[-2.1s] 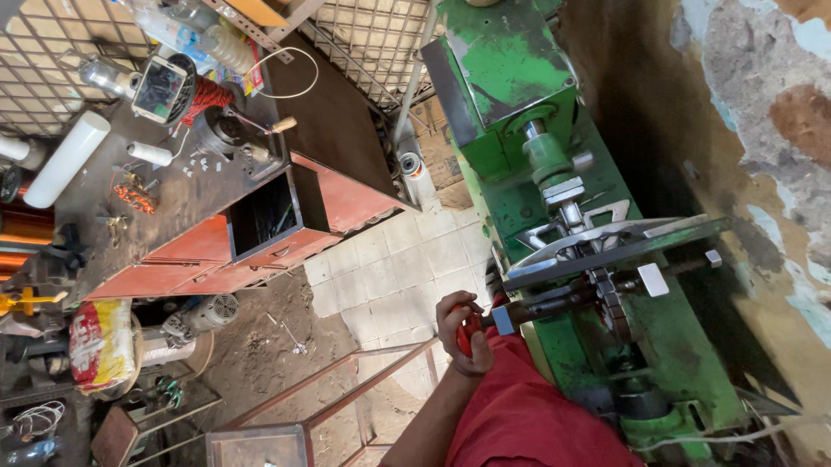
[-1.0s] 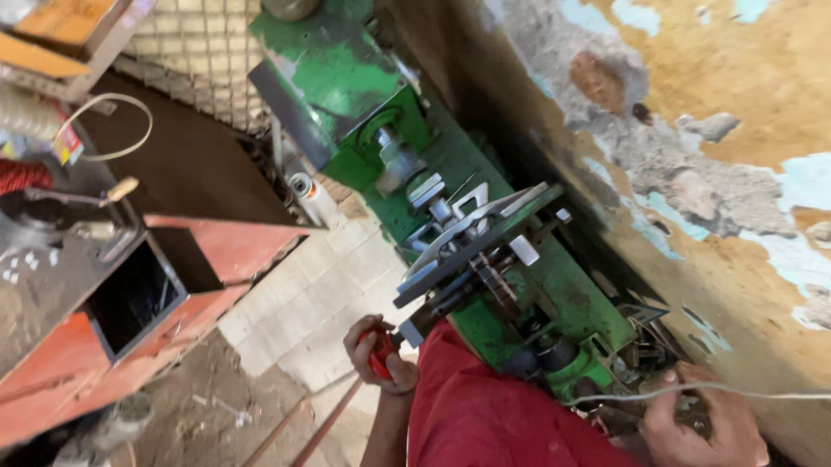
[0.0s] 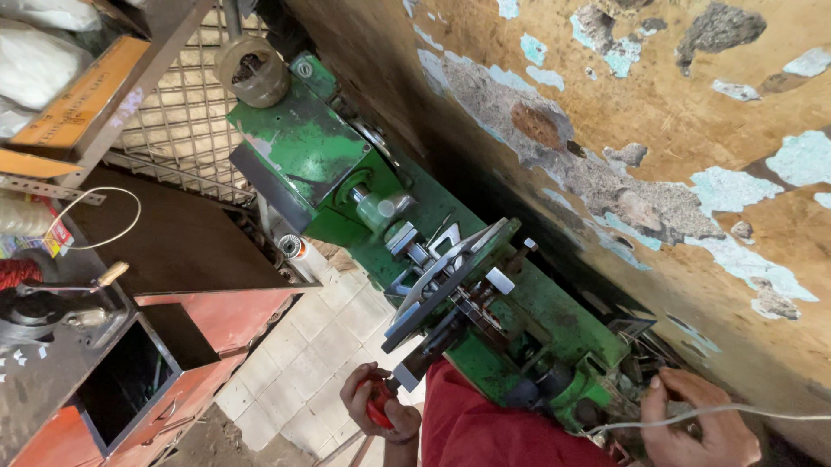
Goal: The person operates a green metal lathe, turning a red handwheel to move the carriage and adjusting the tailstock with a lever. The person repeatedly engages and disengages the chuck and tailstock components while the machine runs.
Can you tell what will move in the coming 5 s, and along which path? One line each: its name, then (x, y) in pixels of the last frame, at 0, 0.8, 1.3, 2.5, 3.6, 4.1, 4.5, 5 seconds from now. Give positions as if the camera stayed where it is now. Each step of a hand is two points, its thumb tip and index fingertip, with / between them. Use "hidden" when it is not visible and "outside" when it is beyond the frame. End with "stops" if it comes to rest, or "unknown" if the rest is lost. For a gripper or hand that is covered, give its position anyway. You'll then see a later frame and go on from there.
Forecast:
red handwheel: (379, 403) (378, 404) (376, 401) (373, 380) stops
steel ratchet lever: (639, 441) (630, 420) (629, 427) (608, 404) (647, 451) stops
slotted round motor stator: (480, 318) (480, 318) (480, 318) (480, 318) (460, 294) (471, 284) (470, 293) (464, 284)
spindle chuck with bent green arm: (380, 214) (380, 214) (380, 214) (380, 214) (387, 231) (397, 231) (406, 230) (370, 196)
left hand: (384, 398)/(367, 381) (382, 402)/(366, 383) (381, 398)/(365, 380) (337, 379)/(336, 346) (452, 226)/(467, 204) (483, 213)/(473, 197) (488, 217)/(486, 193) outside/(528, 450)
right hand: (658, 379)/(669, 374) (665, 401)/(674, 396) (670, 405)/(674, 398) (686, 370)/(685, 365) (477, 306)/(487, 271) (446, 303)/(474, 263) (450, 297)/(477, 272) (448, 294)/(472, 273)

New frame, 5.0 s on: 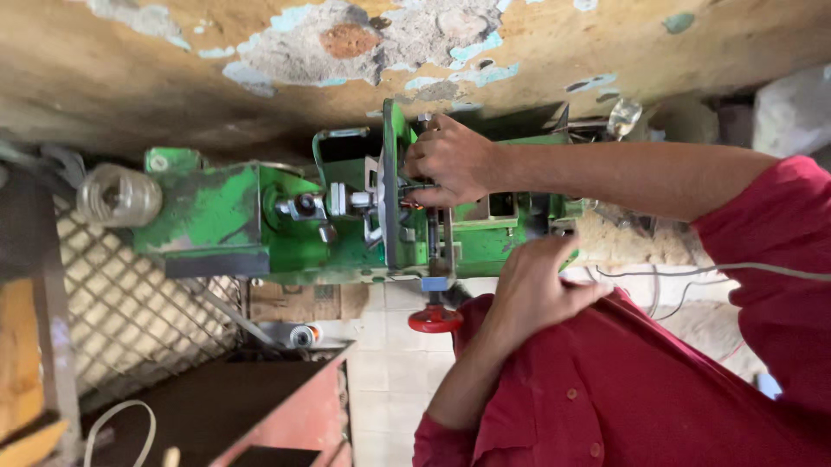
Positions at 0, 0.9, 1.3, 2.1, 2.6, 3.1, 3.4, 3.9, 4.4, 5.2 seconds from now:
steel ratchet lever: (602, 130) (602, 130) (602, 130) (578, 181) (574, 172) (558, 159) (547, 142) (540, 99) (554, 103) (558, 127)
left hand: (600, 277)/(575, 236) (496, 191)/(419, 208) (479, 170)/(404, 199) (458, 173)/(402, 195) (494, 199)/(431, 210) (415, 295)/(407, 295) (376, 294)/(375, 286) (365, 298)/(377, 286) (372, 352)/(374, 342) (477, 310)/(417, 316)
right hand: (418, 204)/(419, 177) (602, 318)/(600, 297) (608, 310)/(616, 292) (590, 89)/(591, 95) (574, 97)/(566, 93) (582, 95)/(582, 86) (586, 92)/(587, 90) (585, 90)/(591, 83) (584, 86)/(587, 81) (591, 97)/(592, 86)

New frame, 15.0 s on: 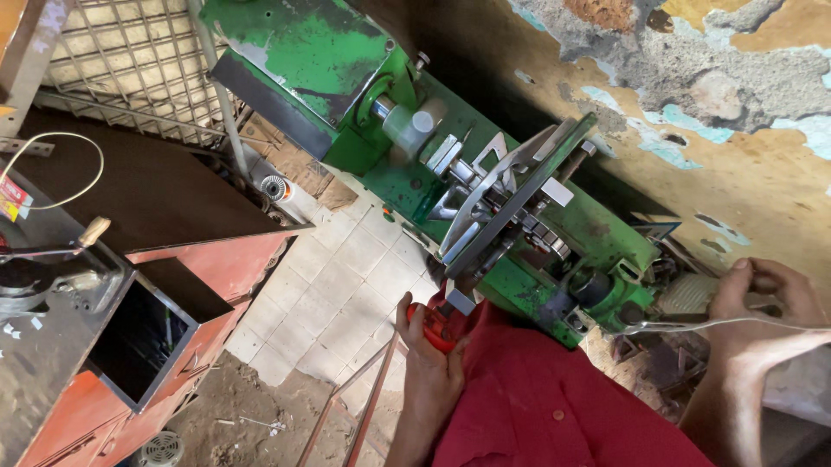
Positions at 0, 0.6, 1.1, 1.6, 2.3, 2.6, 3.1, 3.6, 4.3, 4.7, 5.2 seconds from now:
steel ratchet lever: (699, 319) (697, 319) (698, 318) (697, 324) (698, 325) (699, 324) (700, 324) (698, 323) (694, 324) (677, 327) (698, 330)
left hand: (461, 341)/(419, 303) (461, 338)/(417, 300) (462, 338)/(419, 300) (465, 342)/(422, 305) (464, 341)/(420, 305) (464, 343)/(422, 306) (463, 346)/(422, 307) (464, 345)/(424, 307) (459, 342)/(416, 306) (445, 342)/(409, 292) (454, 224)/(463, 197)
right hand: (746, 279)/(748, 273) (744, 275)/(747, 265) (743, 276)/(746, 271) (745, 278)/(749, 279) (742, 279)/(745, 277) (746, 282)/(747, 278) (747, 284)/(749, 281) (746, 285)/(746, 282) (741, 280)/(743, 279) (740, 278)/(746, 270) (521, 303)/(523, 269)

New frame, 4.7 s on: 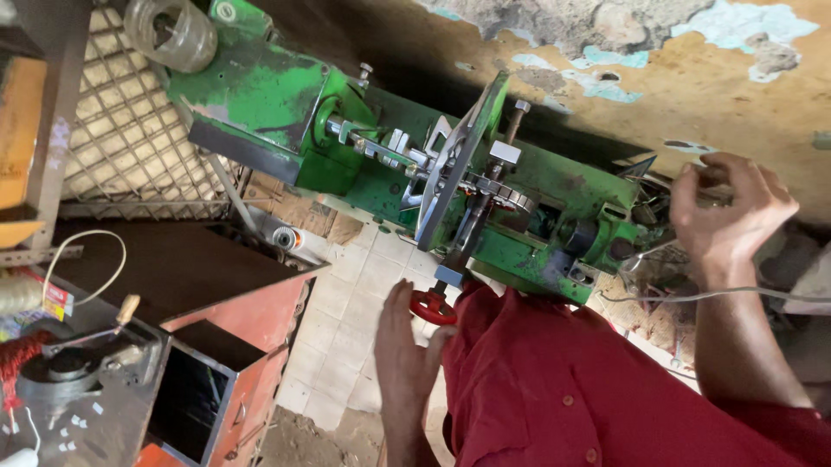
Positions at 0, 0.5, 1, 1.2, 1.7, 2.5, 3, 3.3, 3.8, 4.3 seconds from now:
steel ratchet lever: (669, 243) (689, 239) (689, 239) (689, 239) (689, 239) (680, 244) (638, 307) stops
slotted round motor stator: (499, 193) (499, 193) (501, 194) (496, 192) (496, 191) (502, 180) (504, 187) (507, 190) (495, 179) (484, 180)
left hand: (447, 316)/(402, 279) (418, 204)/(418, 178) (411, 271)/(416, 247) (414, 278)/(423, 247) (451, 277)/(447, 256) (508, 212)/(474, 187) (511, 219)/(470, 190) (591, 256)/(522, 220) (540, 183)/(461, 168) (526, 177)/(465, 163)
right hand: (708, 176)/(710, 167) (510, 263)/(505, 232) (478, 248)/(449, 210) (467, 246)/(446, 216) (472, 242)/(463, 227) (694, 202)/(685, 206) (557, 365)/(560, 347) (554, 362)/(549, 344) (570, 376)/(568, 361) (659, 285)/(637, 282)

